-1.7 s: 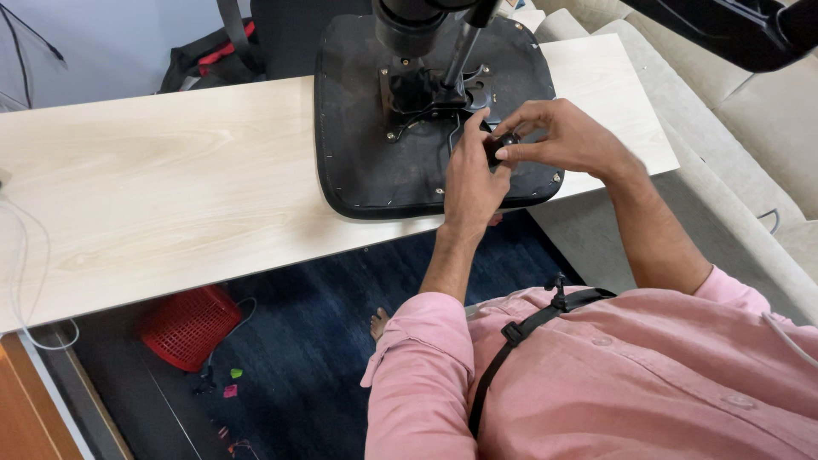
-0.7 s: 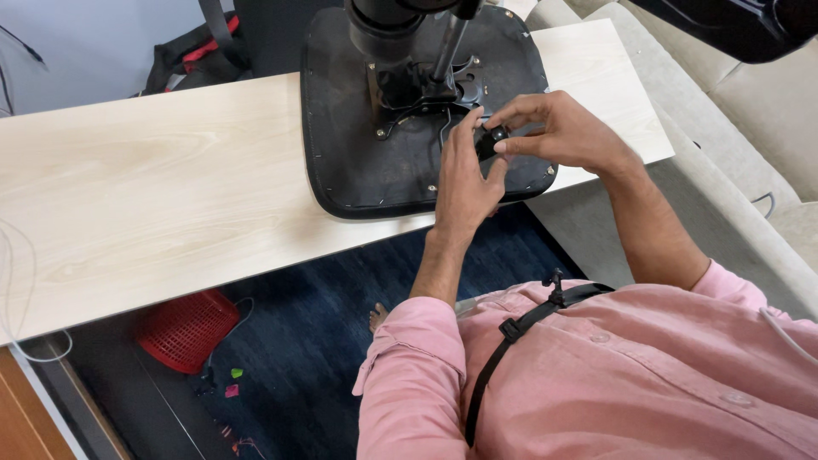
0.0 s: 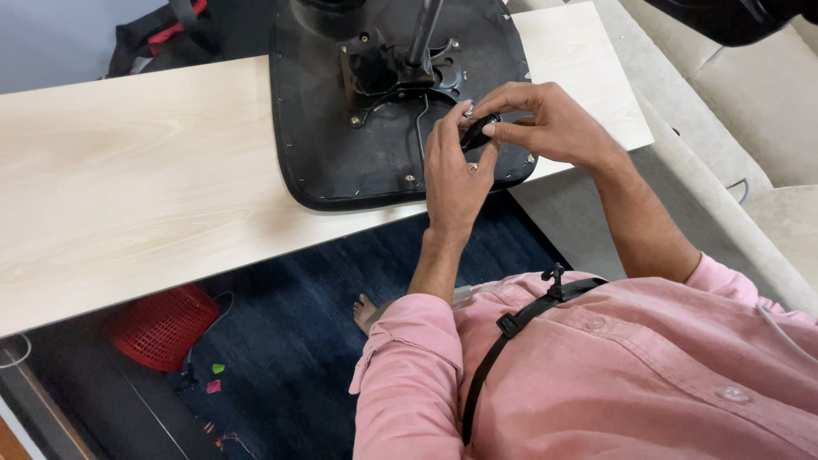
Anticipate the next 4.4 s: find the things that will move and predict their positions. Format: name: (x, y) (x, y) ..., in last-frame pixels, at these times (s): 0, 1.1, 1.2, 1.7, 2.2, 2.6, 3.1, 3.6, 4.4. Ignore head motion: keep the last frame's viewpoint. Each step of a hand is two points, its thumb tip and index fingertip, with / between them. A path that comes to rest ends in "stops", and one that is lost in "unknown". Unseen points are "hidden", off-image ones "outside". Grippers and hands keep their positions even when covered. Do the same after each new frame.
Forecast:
black-handled screwdriver: (478, 132) (489, 122) (489, 125) (489, 131) (488, 130) (491, 128) (489, 124) (488, 126) (497, 123)
left hand: (501, 143)/(467, 104) (501, 132)/(477, 96) (503, 129)/(477, 95) (500, 142)/(481, 103) (496, 148)/(478, 100) (495, 148)/(479, 99) (502, 148)/(479, 94) (503, 142)/(484, 92) (510, 139)/(490, 83)
right hand: (487, 132)/(474, 117) (502, 125)/(488, 108) (504, 125)/(488, 109) (495, 138)/(485, 116) (492, 142)/(481, 115) (496, 140)/(484, 115) (496, 130)/(490, 111) (492, 128)/(488, 111) (500, 127)/(498, 107)

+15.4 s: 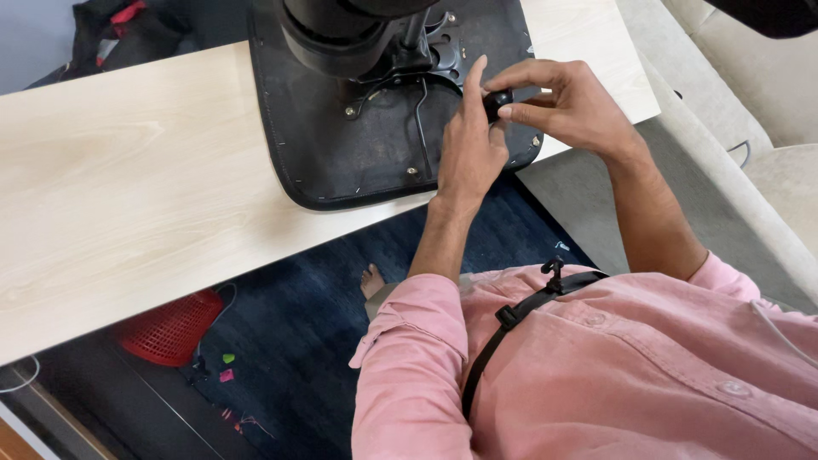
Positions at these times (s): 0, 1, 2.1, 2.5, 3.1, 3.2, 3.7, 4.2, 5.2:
left hand: (502, 124)/(478, 61) (505, 130)/(480, 79) (505, 128)/(477, 78) (506, 129)/(487, 73) (502, 134)/(487, 80) (498, 132)/(488, 78) (499, 126)/(486, 70) stops

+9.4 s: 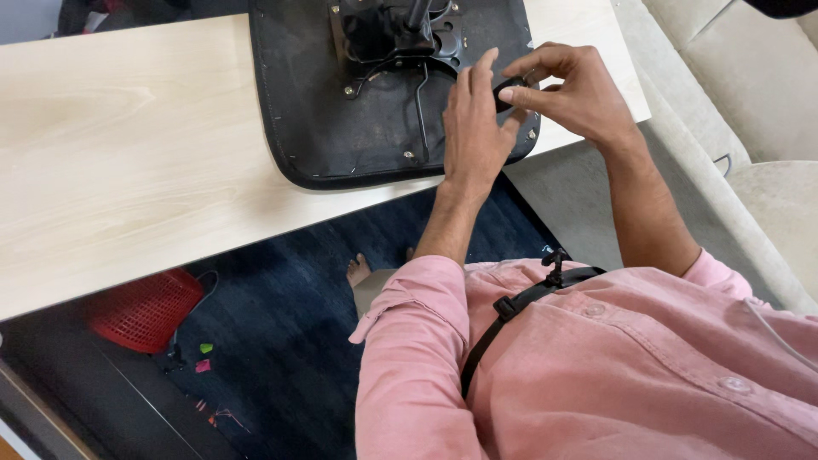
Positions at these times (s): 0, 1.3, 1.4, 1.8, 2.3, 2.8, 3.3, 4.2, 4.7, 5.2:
left hand: (520, 112)/(490, 54) (508, 108)/(490, 60) (515, 109)/(490, 56) (521, 111)/(494, 55) (523, 118)/(497, 75) (512, 113)/(493, 74) (514, 113)/(500, 91) (526, 115)/(501, 80) (527, 121)/(493, 79) (524, 120)/(499, 94)
right hand: (508, 98)/(507, 74) (504, 100)/(500, 69) (505, 96)/(503, 69) (503, 97)/(503, 74) (501, 100)/(503, 72) (503, 106)/(499, 74) (505, 114)/(495, 88) (515, 110)/(506, 82) (511, 106)/(515, 77) (517, 114)/(511, 86)

